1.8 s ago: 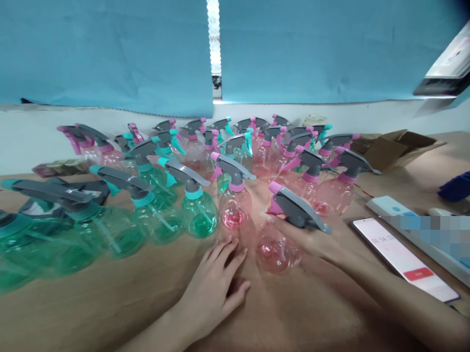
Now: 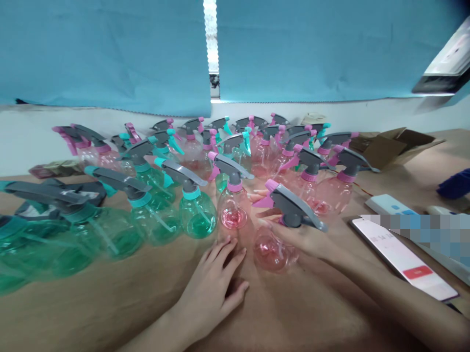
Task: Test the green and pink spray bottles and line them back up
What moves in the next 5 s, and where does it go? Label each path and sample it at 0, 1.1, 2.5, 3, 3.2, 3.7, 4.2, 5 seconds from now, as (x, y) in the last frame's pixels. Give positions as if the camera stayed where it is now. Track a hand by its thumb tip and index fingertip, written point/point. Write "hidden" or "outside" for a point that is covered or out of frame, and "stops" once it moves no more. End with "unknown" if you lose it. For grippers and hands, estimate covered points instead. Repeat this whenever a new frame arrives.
right hand: (262, 225)/(253, 197) (263, 220)/(270, 214) (262, 222)/(255, 187) (261, 221)/(252, 190) (261, 220)/(251, 191) (262, 221)/(258, 214) unknown

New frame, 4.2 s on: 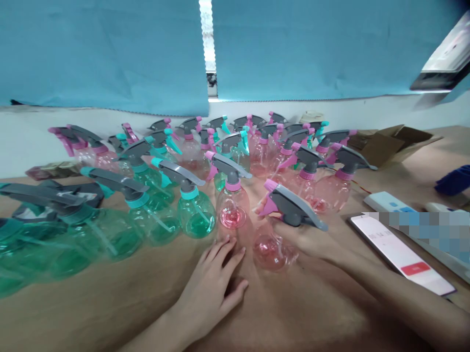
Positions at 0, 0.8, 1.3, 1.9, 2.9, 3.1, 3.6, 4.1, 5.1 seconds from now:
pink spray bottle: (276, 236) (276, 236) (276, 235) (276, 235) (279, 235) (281, 238) (278, 236) (278, 239) (272, 205)

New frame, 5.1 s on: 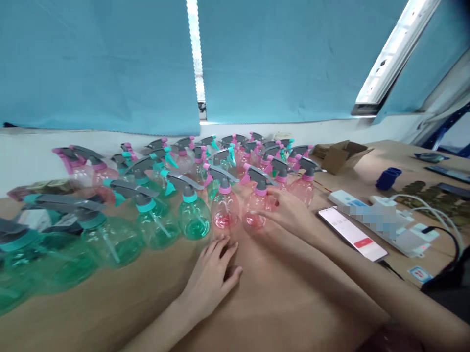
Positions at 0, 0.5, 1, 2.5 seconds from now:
pink spray bottle: (257, 203) (254, 195) stops
pink spray bottle: (279, 183) (279, 183) (279, 183) (294, 251)
left hand: (237, 267)/(239, 246) (237, 267)/(238, 246) (252, 264)/(258, 249) (298, 284)/(275, 230)
right hand: (257, 211)/(263, 192) (253, 201)/(258, 184) (289, 197)/(291, 188) (282, 251)/(279, 213)

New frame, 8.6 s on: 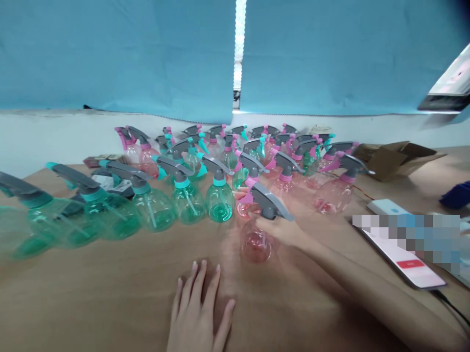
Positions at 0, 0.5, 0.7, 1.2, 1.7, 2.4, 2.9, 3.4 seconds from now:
pink spray bottle: (259, 230) (260, 231) (260, 232) (259, 239) stops

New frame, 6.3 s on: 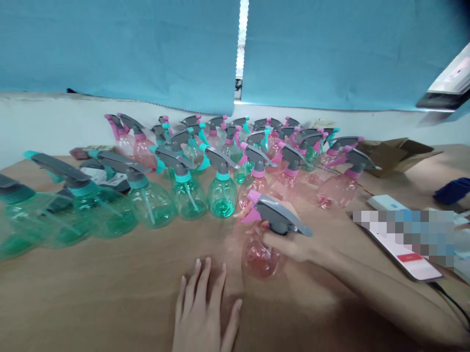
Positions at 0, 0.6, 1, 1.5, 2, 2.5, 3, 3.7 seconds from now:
pink spray bottle: (266, 243) (265, 246) (270, 250) (325, 228) (328, 190) (317, 177) (322, 174) (322, 174)
pink spray bottle: (342, 184) (342, 184) (342, 184) (342, 184) (342, 184) (342, 184) (341, 178) (342, 217)
left hand: (229, 300)/(225, 269) (229, 299)/(225, 268) (231, 300)/(224, 270) (258, 303)/(251, 265) (291, 279)/(287, 247) (302, 267)/(298, 241) (315, 261)/(313, 237) (320, 253)/(310, 217)
right hand: (264, 235)/(256, 232) (249, 230)/(242, 214) (248, 265)/(249, 207) (311, 228)/(309, 209) (323, 184)/(328, 179) (312, 172)/(320, 165) (350, 184)/(362, 171) (345, 228)/(352, 205)

